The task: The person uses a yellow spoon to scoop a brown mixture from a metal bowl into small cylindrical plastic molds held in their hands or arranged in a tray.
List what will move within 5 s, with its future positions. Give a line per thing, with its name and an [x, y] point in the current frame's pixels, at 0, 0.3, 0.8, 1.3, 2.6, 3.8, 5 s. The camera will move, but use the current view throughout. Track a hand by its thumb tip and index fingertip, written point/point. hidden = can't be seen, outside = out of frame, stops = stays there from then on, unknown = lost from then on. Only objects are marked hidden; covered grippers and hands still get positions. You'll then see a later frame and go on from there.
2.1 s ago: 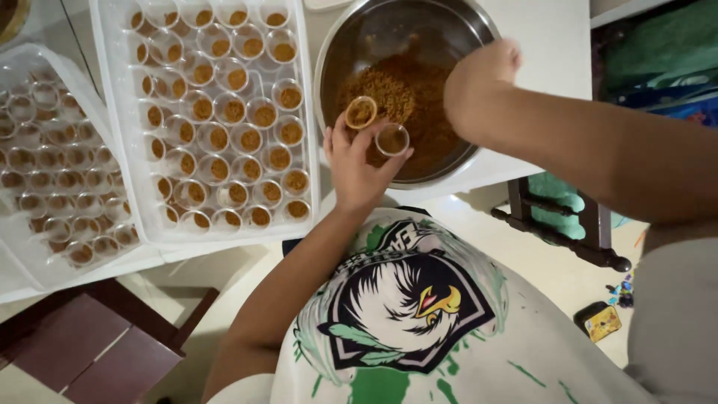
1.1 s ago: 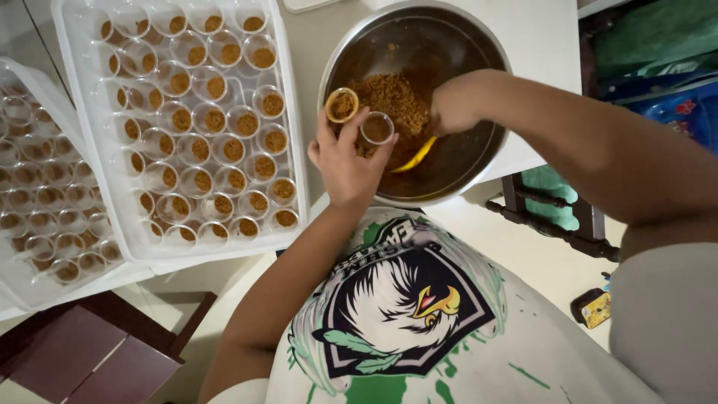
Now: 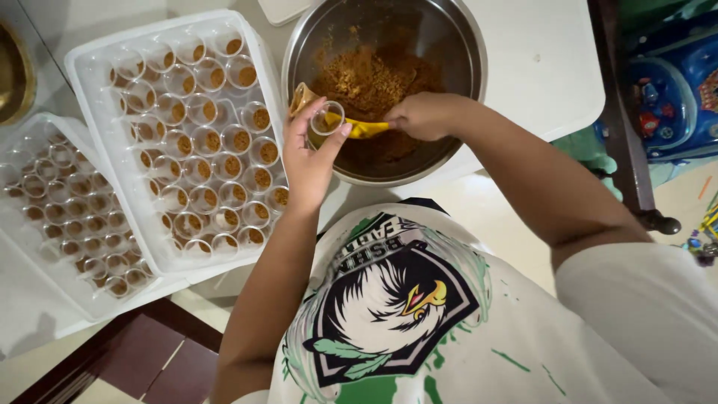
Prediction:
yellow plastic spoon: [361, 128] [351, 110] [392, 94] [387, 88] [393, 117] [352, 122] [325, 131]
crumb-coated small plastic cup: [302, 100] [296, 101] [302, 102] [307, 105] [307, 109] [307, 107] [343, 134]
small clear plastic cup: [326, 118] [318, 118] [332, 122] [340, 128] [340, 133] [340, 130] [367, 169]
left hand: [347, 128]/[322, 103] [339, 127]/[316, 101] [352, 133]/[326, 107] [357, 142]/[333, 111] [360, 143]/[334, 114] [358, 143]/[331, 114] [377, 190]/[359, 149]
right hand: [396, 129]/[399, 136] [384, 116]/[384, 122] [440, 96]/[437, 109] [434, 93]/[433, 94] [462, 126]/[462, 124] [462, 124]/[438, 109] [389, 139]/[384, 133]

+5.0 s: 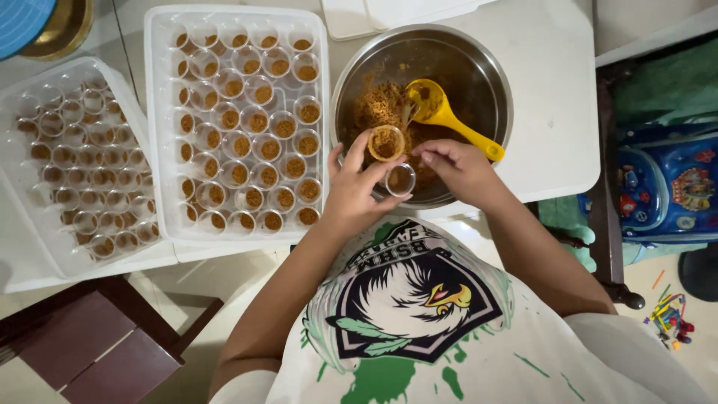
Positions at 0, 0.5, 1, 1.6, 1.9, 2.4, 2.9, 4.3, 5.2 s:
crumb-coated small plastic cup: [386, 143] [399, 150] [424, 137] [409, 169] [423, 137] [410, 124] [409, 125] [415, 123] [416, 160]
small clear plastic cup: [399, 178] [400, 186] [373, 152] [369, 155] [372, 148] [403, 144] [405, 145] [406, 147] [397, 163]
left hand: [402, 200]/[398, 159] [403, 210]/[407, 167] [388, 174]/[375, 134] [384, 173]/[361, 135] [386, 165]/[367, 130] [417, 162]/[392, 134] [418, 163]/[397, 139] [416, 170]/[396, 138] [413, 177]/[407, 143]
right hand: [425, 157]/[418, 153] [413, 151]/[413, 161] [435, 134]/[443, 135] [418, 165]/[427, 166] [438, 137]/[442, 132] [427, 131]/[438, 134] [426, 135]/[434, 135] [429, 132]/[442, 139] [431, 157]/[436, 162]

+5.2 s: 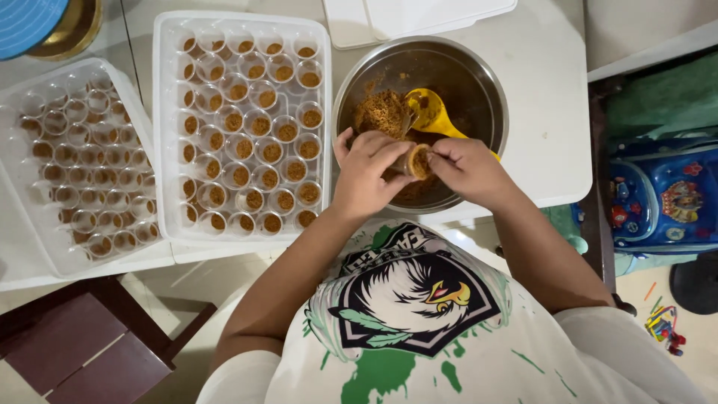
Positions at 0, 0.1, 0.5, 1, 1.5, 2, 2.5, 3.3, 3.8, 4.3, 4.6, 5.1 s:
crumb-coated small plastic cup: [416, 162] [413, 166] [418, 178] [455, 140] [466, 133] [461, 145] [454, 155] [455, 155] [458, 150] [441, 136] [427, 128] [420, 134]
small clear plastic cup: [398, 164] [397, 167] [400, 178] [411, 159] [396, 139] [278, 92] [294, 100] stops
small clear plastic cup: [265, 97] [265, 97] [265, 97] [265, 97] [265, 97] hidden hidden hidden [265, 103] [377, 139] [411, 155] [416, 158]
left hand: [414, 178]/[407, 144] [409, 182]/[405, 150] [418, 201]/[414, 169] [416, 185]/[415, 147] [393, 142]/[407, 112] [292, 107]/[268, 72] [296, 125]/[270, 76] [277, 122]/[248, 95] [279, 122]/[247, 95] [389, 154]/[372, 129] [418, 174]/[409, 145] [423, 181]/[410, 148]
right hand: [431, 159]/[435, 164] [425, 163]/[433, 164] [428, 172]/[431, 167] [474, 130]/[474, 127] [480, 132]/[482, 136] [474, 142]/[479, 149] [468, 153]/[471, 153] [467, 153]/[471, 156] [470, 149]/[472, 148] [453, 136]/[457, 139] [443, 140]/[452, 148] [433, 147]/[442, 148]

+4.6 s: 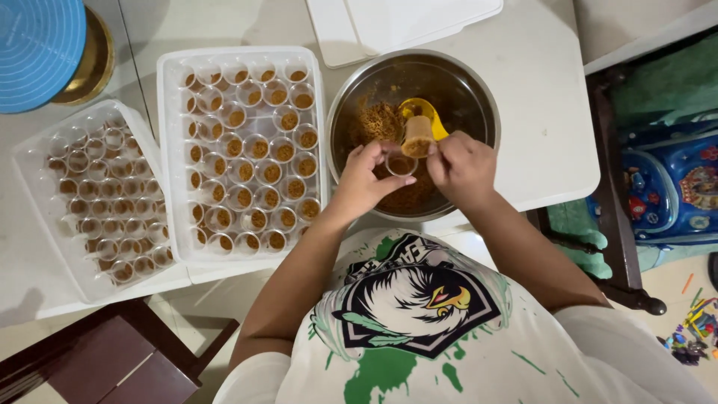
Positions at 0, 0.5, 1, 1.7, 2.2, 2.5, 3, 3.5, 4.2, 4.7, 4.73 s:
crumb-coated small plastic cup: [417, 136] [411, 142] [413, 141] [421, 141] [417, 141] [419, 146] [420, 143] [424, 142] [414, 165] [411, 186] [410, 186]
small clear plastic cup: [401, 163] [406, 165] [407, 164] [412, 165] [411, 164] [414, 171] [414, 171] [416, 169] [395, 167] [392, 185] [391, 185]
left hand: [412, 180]/[401, 153] [417, 187]/[404, 156] [416, 186]/[402, 155] [419, 185]/[404, 156] [419, 183]/[405, 153] [423, 188]/[410, 155] [423, 191]/[416, 159] [427, 191]/[420, 160] [412, 183]/[398, 151] [415, 207]/[408, 171] [415, 208]/[408, 173]
right hand: [434, 146]/[443, 153] [425, 153]/[433, 154] [425, 153]/[434, 156] [432, 153]/[442, 157] [431, 153]/[442, 155] [432, 159]/[443, 160] [436, 155]/[445, 157] [439, 154]/[448, 156] [430, 165]/[432, 173] [423, 179]/[425, 175] [423, 179]/[425, 175]

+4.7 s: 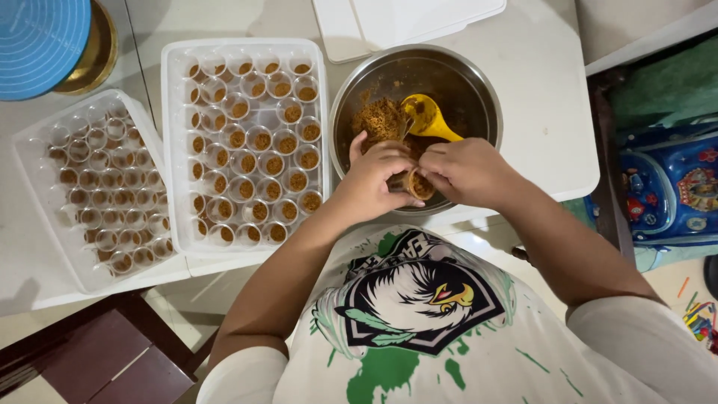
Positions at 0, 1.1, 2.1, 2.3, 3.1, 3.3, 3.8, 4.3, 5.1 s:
crumb-coated small plastic cup: [416, 183] [470, 132] [464, 144] [467, 144] [426, 120] [423, 125] [434, 125] [431, 126] [428, 133]
small clear plastic cup: [397, 182] [318, 130] [270, 112] stops
small clear plastic cup: [238, 108] [238, 108] hidden hidden [410, 151] [415, 153] [421, 153] [420, 156] [424, 160]
left hand: [420, 206]/[414, 170] [349, 148]/[322, 113] [257, 123]/[243, 89] [251, 126]/[243, 90] [427, 168]/[406, 105] [435, 166]/[410, 97] [436, 174]/[404, 99] [435, 177]/[410, 107] [439, 180]/[416, 112]
right hand: [429, 177]/[432, 173] [486, 132]/[482, 142] [477, 145]/[474, 152] [481, 145]/[477, 151] [442, 127]/[451, 139] [440, 133]/[450, 138] [447, 135]/[457, 141] [445, 137]/[455, 143] [442, 144]/[452, 147]

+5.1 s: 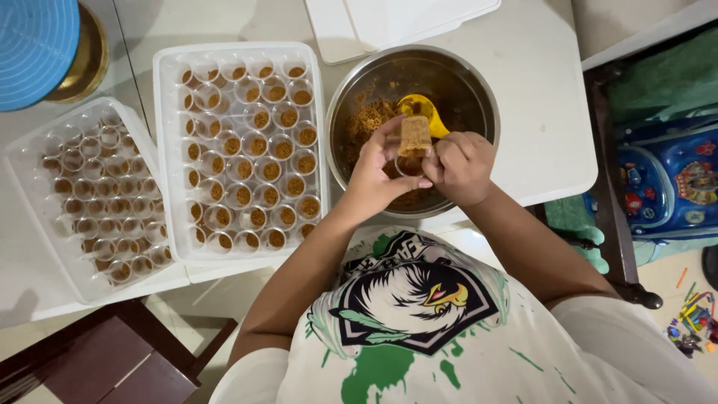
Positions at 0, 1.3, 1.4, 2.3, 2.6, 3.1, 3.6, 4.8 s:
crumb-coated small plastic cup: [415, 136] [408, 162] [407, 158] [467, 127] [469, 130] [416, 151] [418, 157] [466, 144]
small clear plastic cup: [411, 164] [393, 167] [393, 164] [381, 143] [381, 141] [398, 153] [405, 163] [384, 137]
left hand: [427, 182]/[403, 115] [421, 184]/[409, 124] [411, 172]/[405, 120] [372, 143]/[388, 103] [377, 145]/[391, 100] [415, 164]/[405, 115] [416, 165]/[421, 130] [396, 155]/[382, 108]
right hand: [429, 146]/[439, 149] [417, 162]/[424, 162] [416, 156]/[422, 161] [482, 127]/[474, 134] [485, 132]/[479, 142] [433, 151]/[429, 158] [429, 156]/[426, 165] [480, 144]/[476, 146]

